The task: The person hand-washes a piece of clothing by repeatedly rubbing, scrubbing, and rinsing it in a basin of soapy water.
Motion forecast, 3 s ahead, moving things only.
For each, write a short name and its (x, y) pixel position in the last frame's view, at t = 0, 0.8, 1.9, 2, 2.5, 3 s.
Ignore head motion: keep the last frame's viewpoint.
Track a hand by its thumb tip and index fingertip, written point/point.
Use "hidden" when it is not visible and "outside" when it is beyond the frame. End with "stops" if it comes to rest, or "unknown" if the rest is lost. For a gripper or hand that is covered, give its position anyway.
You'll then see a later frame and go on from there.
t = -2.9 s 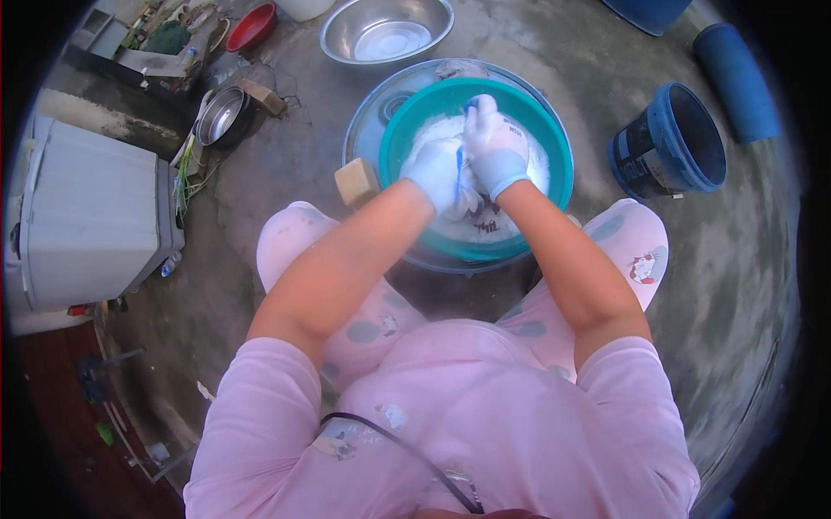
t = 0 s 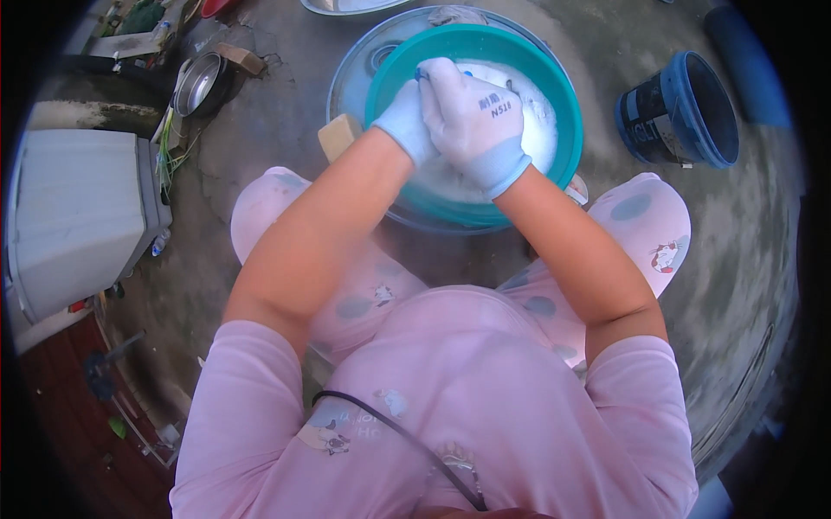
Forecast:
white wet garment: (448, 166) (444, 70) (436, 84) (458, 77) (455, 105) (480, 100)
left hand: (477, 102)/(486, 102) (417, 48)/(435, 47) (372, 22)/(394, 7) (368, 21)/(388, 8) (365, 34)/(358, 16) (447, 72)/(436, 48)
right hand: (435, 79)/(445, 69) (499, 65)/(486, 66) (476, 98)/(483, 94) (542, 47)/(530, 45) (502, 95)/(498, 75) (538, 44)/(527, 36)

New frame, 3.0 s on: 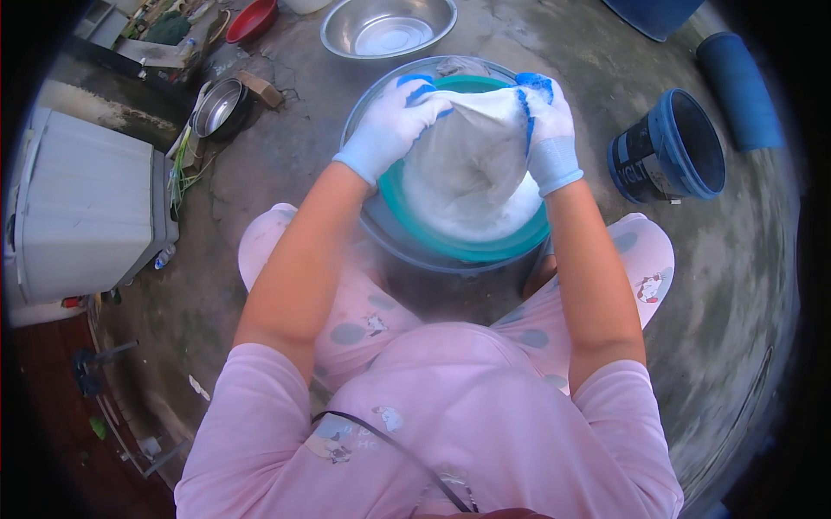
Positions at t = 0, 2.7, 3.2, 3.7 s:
white wet garment: (473, 143) (456, 202) (452, 173) (451, 198)
left hand: (445, 117)/(436, 95) (451, 118)/(473, 122) (473, 130)/(491, 133) (470, 145)/(473, 143)
right hand: (524, 90)/(515, 83) (458, 118)/(465, 109) (464, 127)/(478, 119) (459, 122)/(464, 115)

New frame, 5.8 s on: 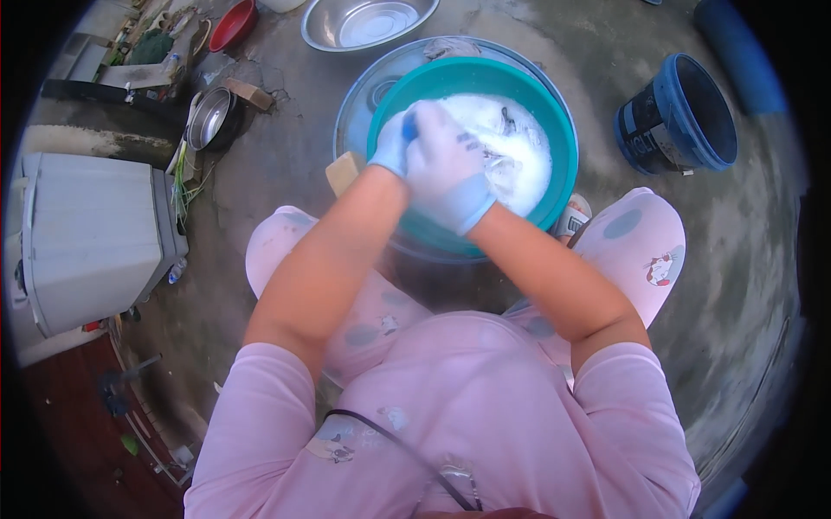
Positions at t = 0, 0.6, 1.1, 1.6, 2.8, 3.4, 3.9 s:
white wet garment: (422, 162) (475, 163) (423, 166) (477, 163) (457, 132) (467, 176) (476, 147)
left hand: (429, 110)/(452, 108) (454, 117)/(475, 115) (436, 108)/(462, 109) (461, 114)/(482, 114) (431, 112)/(430, 100) (456, 150)/(448, 129) (441, 105)/(439, 93)
right hand: (414, 138)/(416, 125) (460, 112)/(462, 101) (434, 131)/(437, 116) (471, 111)/(475, 102) (471, 120)/(469, 102) (468, 135)/(474, 124) (478, 101)/(480, 101)

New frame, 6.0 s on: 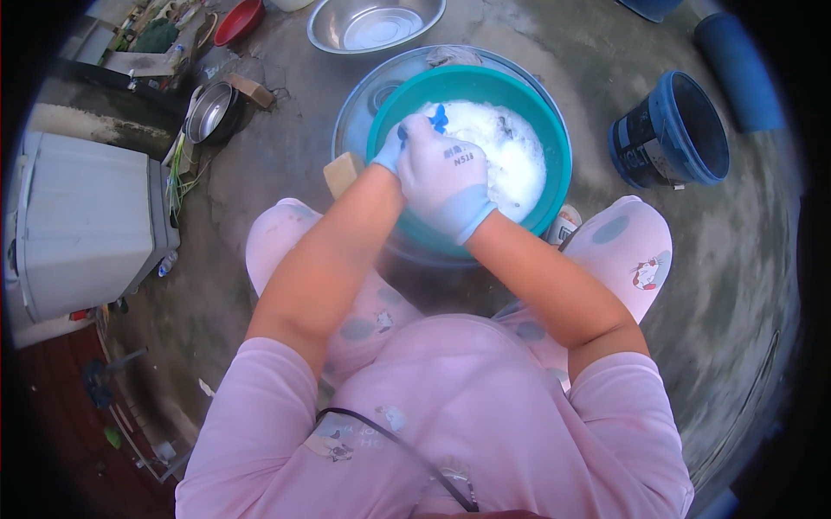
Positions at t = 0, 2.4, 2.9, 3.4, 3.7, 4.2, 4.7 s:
white wet garment: (426, 117) (420, 108) (477, 169) (423, 195) (413, 150) (469, 175) (407, 149)
left hand: (440, 116)/(467, 122) (428, 114)/(446, 112) (478, 135)/(498, 131) (438, 109)/(462, 105) (436, 114)/(460, 113) (459, 125)/(478, 128) (448, 122)/(462, 118)
right hand: (423, 135)/(429, 118) (415, 113)/(418, 103) (480, 101)/(487, 95) (423, 122)/(428, 113) (427, 118)/(432, 105) (467, 110)/(473, 111) (426, 123)/(432, 112)

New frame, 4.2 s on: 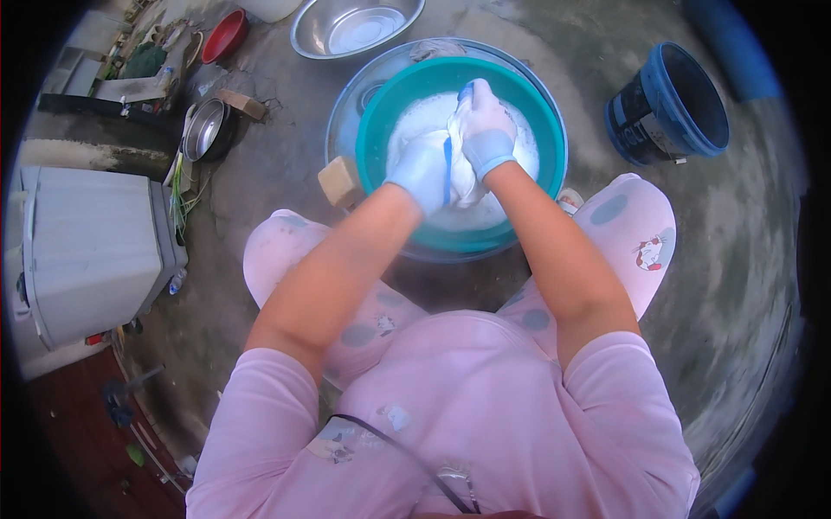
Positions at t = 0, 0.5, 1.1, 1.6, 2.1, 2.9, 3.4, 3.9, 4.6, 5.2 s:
white wet garment: (462, 169) (398, 149) (445, 123) (438, 113) (423, 128) (457, 141) (395, 132) (467, 162) (466, 149) (454, 117)
left hand: (448, 121)/(467, 121) (437, 119)/(450, 113) (404, 95)/(381, 86) (415, 97)/(419, 89) (384, 95)/(404, 93) (452, 108)/(464, 93) (411, 109)/(432, 108) (452, 103)/(475, 104) (478, 124)/(479, 103) (429, 82)/(435, 77)
right hand: (453, 105)/(459, 105) (413, 122)/(417, 110) (470, 78)/(468, 77) (505, 44)/(506, 35) (436, 116)/(413, 69) (434, 77)/(439, 72) (389, 122)/(393, 113) (452, 89)/(456, 86) (453, 82)/(458, 75) (471, 49)/(467, 48)

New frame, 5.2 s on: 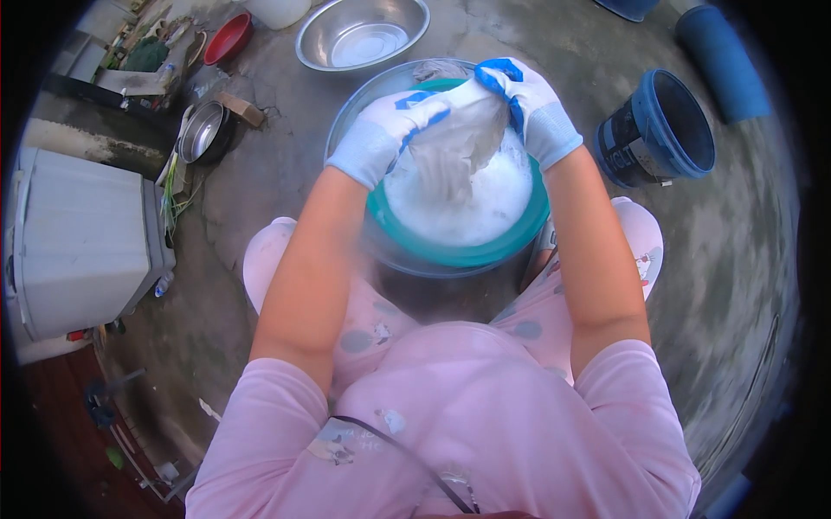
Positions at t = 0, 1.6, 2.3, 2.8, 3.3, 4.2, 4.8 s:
white wet garment: (461, 136) (451, 188) (489, 125) (483, 174) (438, 199) (441, 161) (449, 148)
left hand: (441, 100)/(445, 96) (450, 128)/(466, 133) (472, 136)/(475, 122) (449, 119)/(467, 113) (430, 137)/(441, 131) (446, 190)/(443, 182) (418, 113)/(410, 108)
right hand: (483, 72)/(478, 70) (447, 124)/(449, 109) (509, 64)/(504, 64) (466, 97)/(479, 87) (426, 125)/(432, 117) (448, 150)/(451, 137) (462, 109)/(460, 110)

